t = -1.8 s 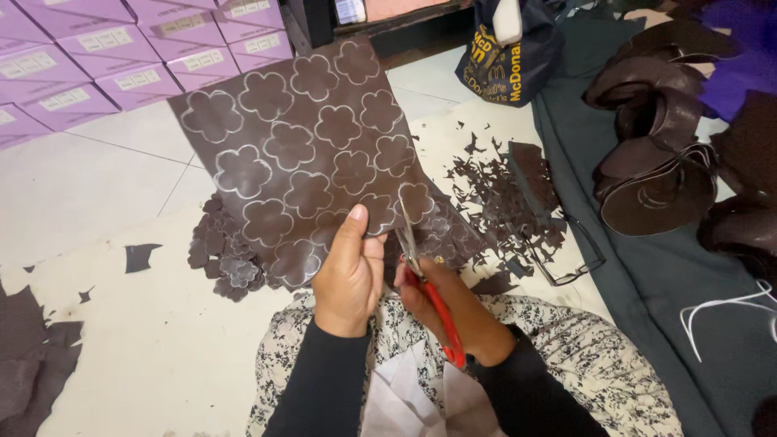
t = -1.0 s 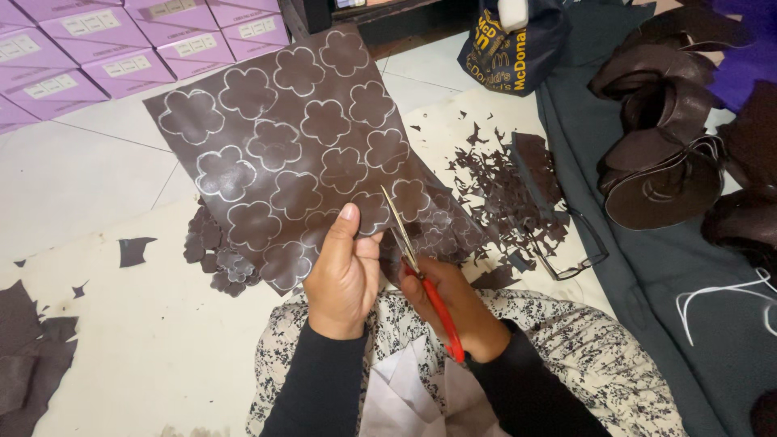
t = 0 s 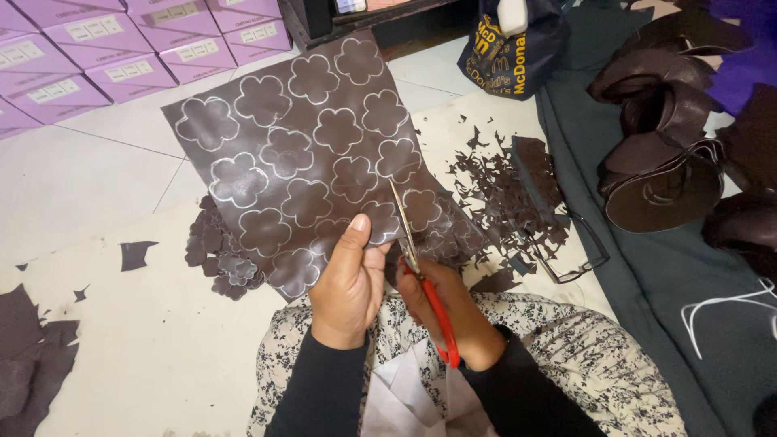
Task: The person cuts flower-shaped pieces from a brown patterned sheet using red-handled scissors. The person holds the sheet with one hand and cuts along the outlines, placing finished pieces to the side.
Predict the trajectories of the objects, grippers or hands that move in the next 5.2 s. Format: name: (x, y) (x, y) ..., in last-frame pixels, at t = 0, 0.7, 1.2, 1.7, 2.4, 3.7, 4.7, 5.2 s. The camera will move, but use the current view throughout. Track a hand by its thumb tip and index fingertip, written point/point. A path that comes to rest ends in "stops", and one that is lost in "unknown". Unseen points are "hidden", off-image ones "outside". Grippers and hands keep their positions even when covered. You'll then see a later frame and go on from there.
brown sheet with flower outlines: (308, 164) (320, 166) (325, 162) (340, 167) (338, 167) (359, 201) (354, 203) (361, 205)
left hand: (357, 220)/(381, 206) (360, 225)/(382, 213) (363, 227)/(383, 216) (371, 233)/(379, 238) (373, 233)/(387, 226) (371, 221)/(356, 199) (366, 226)/(352, 206) (370, 228)/(349, 195)
right hand: (402, 277)/(401, 292) (398, 273)/(395, 288) (407, 273)/(402, 287) (411, 270)/(409, 290) (409, 271)/(413, 293) (408, 291)/(405, 302) (405, 291)/(404, 299) (421, 283)/(419, 314)

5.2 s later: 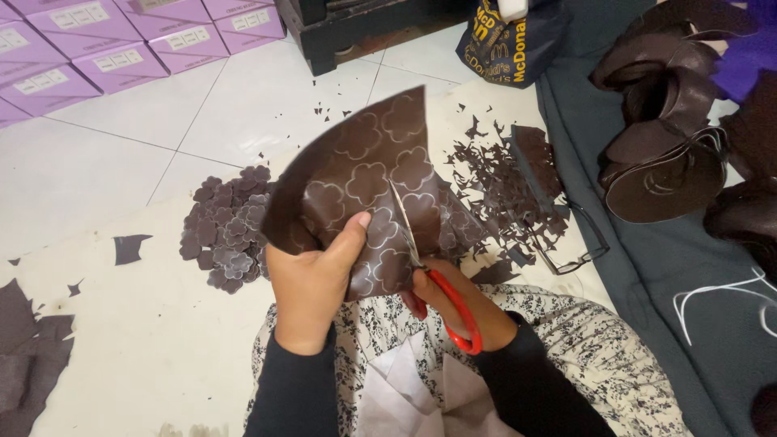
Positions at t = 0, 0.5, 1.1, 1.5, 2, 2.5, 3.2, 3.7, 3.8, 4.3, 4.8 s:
red-handled scissors: (421, 266) (417, 268) (416, 269) (416, 271) (414, 274) (413, 271) (410, 267) (411, 257) stops
brown sheet with flower outlines: (354, 194) (345, 196) (337, 196) (338, 195) (323, 194) (331, 197) (337, 195) (344, 196) (344, 196) (341, 201) (342, 205)
left hand: (363, 217)/(341, 183) (359, 219)/(344, 200) (349, 220)/(333, 201) (353, 219)/(331, 195) (337, 218)/(311, 189) (349, 222)/(328, 202) (354, 221)/(335, 198) (356, 217)/(344, 202) (356, 216)/(344, 201) (354, 221)/(341, 203) (354, 224)/(343, 206)
right hand: (417, 273)/(415, 306) (400, 271)/(405, 293) (403, 289)/(393, 287) (395, 283)/(393, 290) (400, 283)/(405, 305) (392, 284)/(389, 289) (398, 286)/(384, 277) (403, 291)/(382, 271) (404, 296)/(381, 268) (396, 276)/(382, 260) (396, 273)/(382, 258)

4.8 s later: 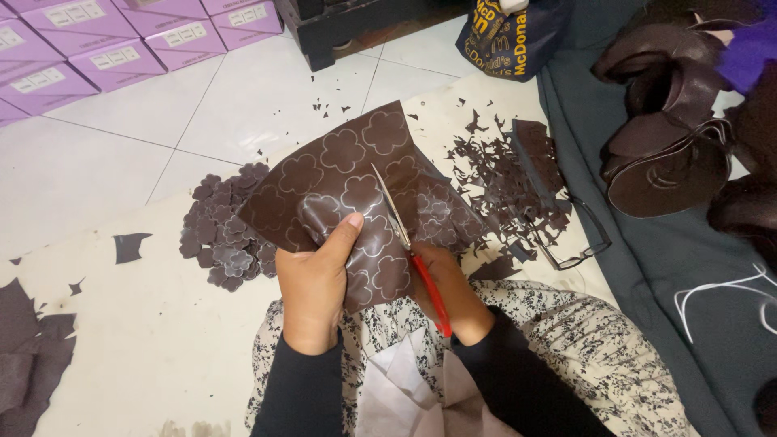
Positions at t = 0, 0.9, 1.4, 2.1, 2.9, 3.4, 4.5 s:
red-handled scissors: (410, 251) (416, 244) (414, 241) (417, 237) (410, 204) (411, 171) (411, 203)
brown sheet with flower outlines: (341, 202) (359, 209) (360, 209) (360, 211) (362, 187) (353, 157) (362, 175)
left hand: (354, 220)/(342, 202) (370, 227)/(361, 207) (371, 226)/(358, 206) (372, 229)/(361, 209) (362, 191)/(361, 189) (357, 166)/(355, 158) (363, 141)/(351, 151)
right hand: (397, 270)/(382, 254) (405, 254)/(387, 250) (404, 263)/(388, 244) (405, 238)/(401, 261) (399, 206)/(390, 227) (400, 168)/(410, 204) (396, 200)/(416, 240)

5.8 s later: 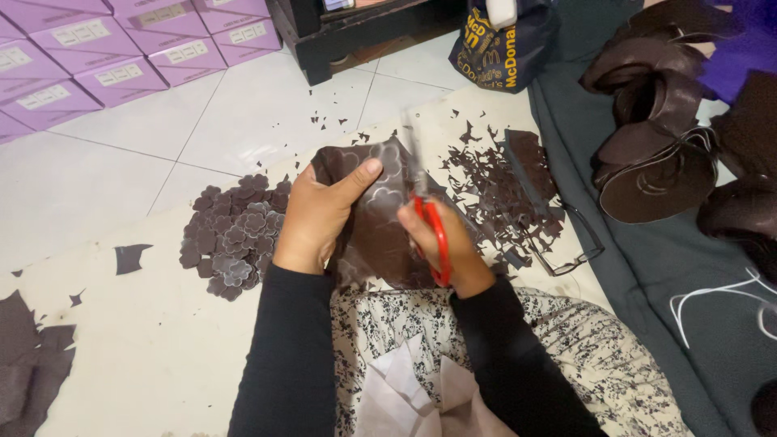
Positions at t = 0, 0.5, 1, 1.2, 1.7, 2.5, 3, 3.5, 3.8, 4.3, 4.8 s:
red-handled scissors: (421, 200) (450, 161) (417, 236) (414, 236) (420, 237) (420, 239) (416, 237) stops
brown sheet with flower outlines: (368, 200) (365, 162) (305, 111) (321, 108) (324, 105) (317, 97) (327, 107) (318, 109) (329, 117) (339, 131) (344, 134)
left hand: (371, 167)/(365, 156) (368, 197)/(374, 186) (352, 170)/(339, 141) (358, 173)/(344, 143) (359, 177)/(351, 147) (354, 175)/(343, 138) (360, 184)/(351, 149) (360, 178)/(344, 145) (367, 187)/(353, 152) (366, 196)/(355, 164) (363, 184)/(356, 162)
right hand: (399, 210)/(404, 222) (401, 181)/(405, 156) (393, 259)/(403, 262) (394, 249)/(406, 261) (404, 244)/(408, 261) (405, 245)/(428, 267) (399, 241)/(408, 264) (394, 240)/(410, 268) (398, 241)/(407, 265) (400, 247)/(400, 268) (396, 237)/(411, 266)

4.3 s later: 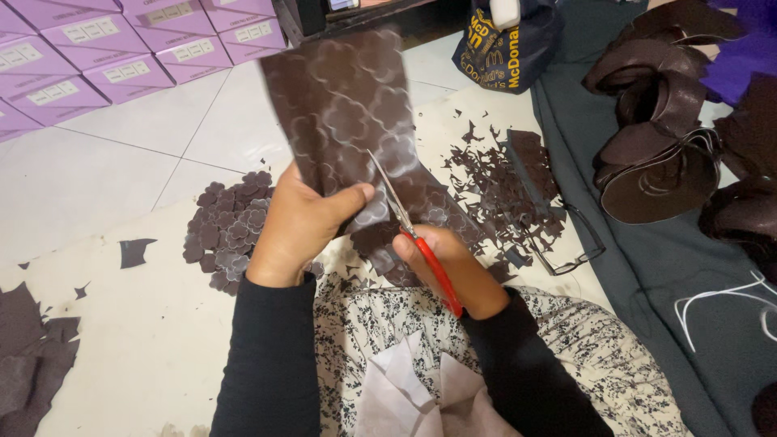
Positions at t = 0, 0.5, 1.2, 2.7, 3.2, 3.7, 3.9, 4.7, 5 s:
red-handled scissors: (413, 234) (413, 231) (413, 225) (406, 213) (409, 227) (412, 220) (413, 220) (405, 222) (404, 224)
brown sheet with flower outlines: (342, 125) (347, 128) (354, 135) (354, 148) (345, 168) (355, 169) (356, 172) stops
left hand: (368, 190)/(358, 158) (366, 178)/(359, 156) (380, 176)/(374, 160) (370, 169)/(367, 160) (341, 165)/(341, 150) (364, 168)/(357, 147) (365, 169)/(360, 150) (363, 170)/(356, 150) (362, 172)/(354, 155)
right hand: (401, 242)/(402, 263) (397, 232)/(413, 261) (400, 224)/(410, 256) (396, 232)/(397, 240) (389, 238)/(382, 246) (399, 239)/(381, 237) (393, 237)/(379, 234) (396, 244)/(386, 247) (391, 244)/(381, 244)

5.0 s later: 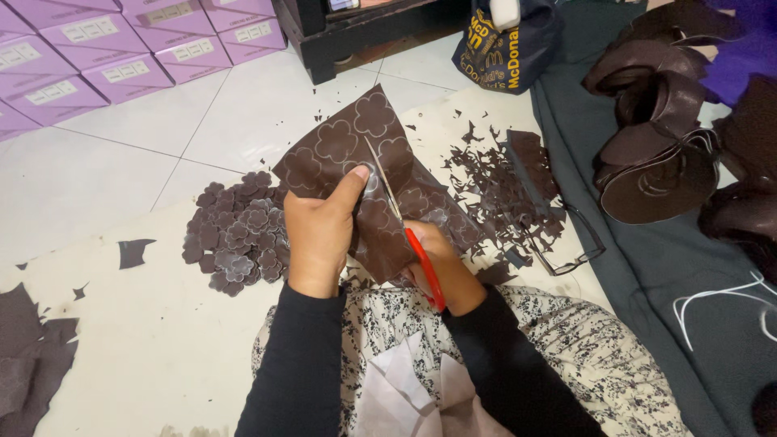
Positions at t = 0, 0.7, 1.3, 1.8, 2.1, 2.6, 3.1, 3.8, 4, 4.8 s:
red-handled scissors: (403, 225) (403, 223) (403, 221) (403, 220) (403, 217) (400, 213) (400, 206) (404, 207) (424, 211) (465, 193)
brown sheet with flower outlines: (354, 177) (350, 174) (350, 179) (355, 185) (359, 190) (359, 187) (366, 198) (373, 215) (383, 221) (413, 222)
left hand: (361, 172)/(354, 156) (361, 169)/(352, 149) (364, 173)/(358, 156) (360, 170)/(357, 159) (362, 174)/(362, 167) (360, 160)/(359, 158) (368, 163)/(371, 174) (377, 183)/(378, 186) (377, 186)/(385, 195) (367, 235)/(365, 221)
right hand: (390, 245)/(381, 245) (403, 267)/(377, 241) (398, 231)/(401, 247) (391, 223)/(392, 246) (390, 220)/(403, 248) (383, 214)/(398, 245) (389, 204)/(396, 238) (392, 200)/(402, 236) (397, 216)/(408, 234) (445, 224)/(446, 207)

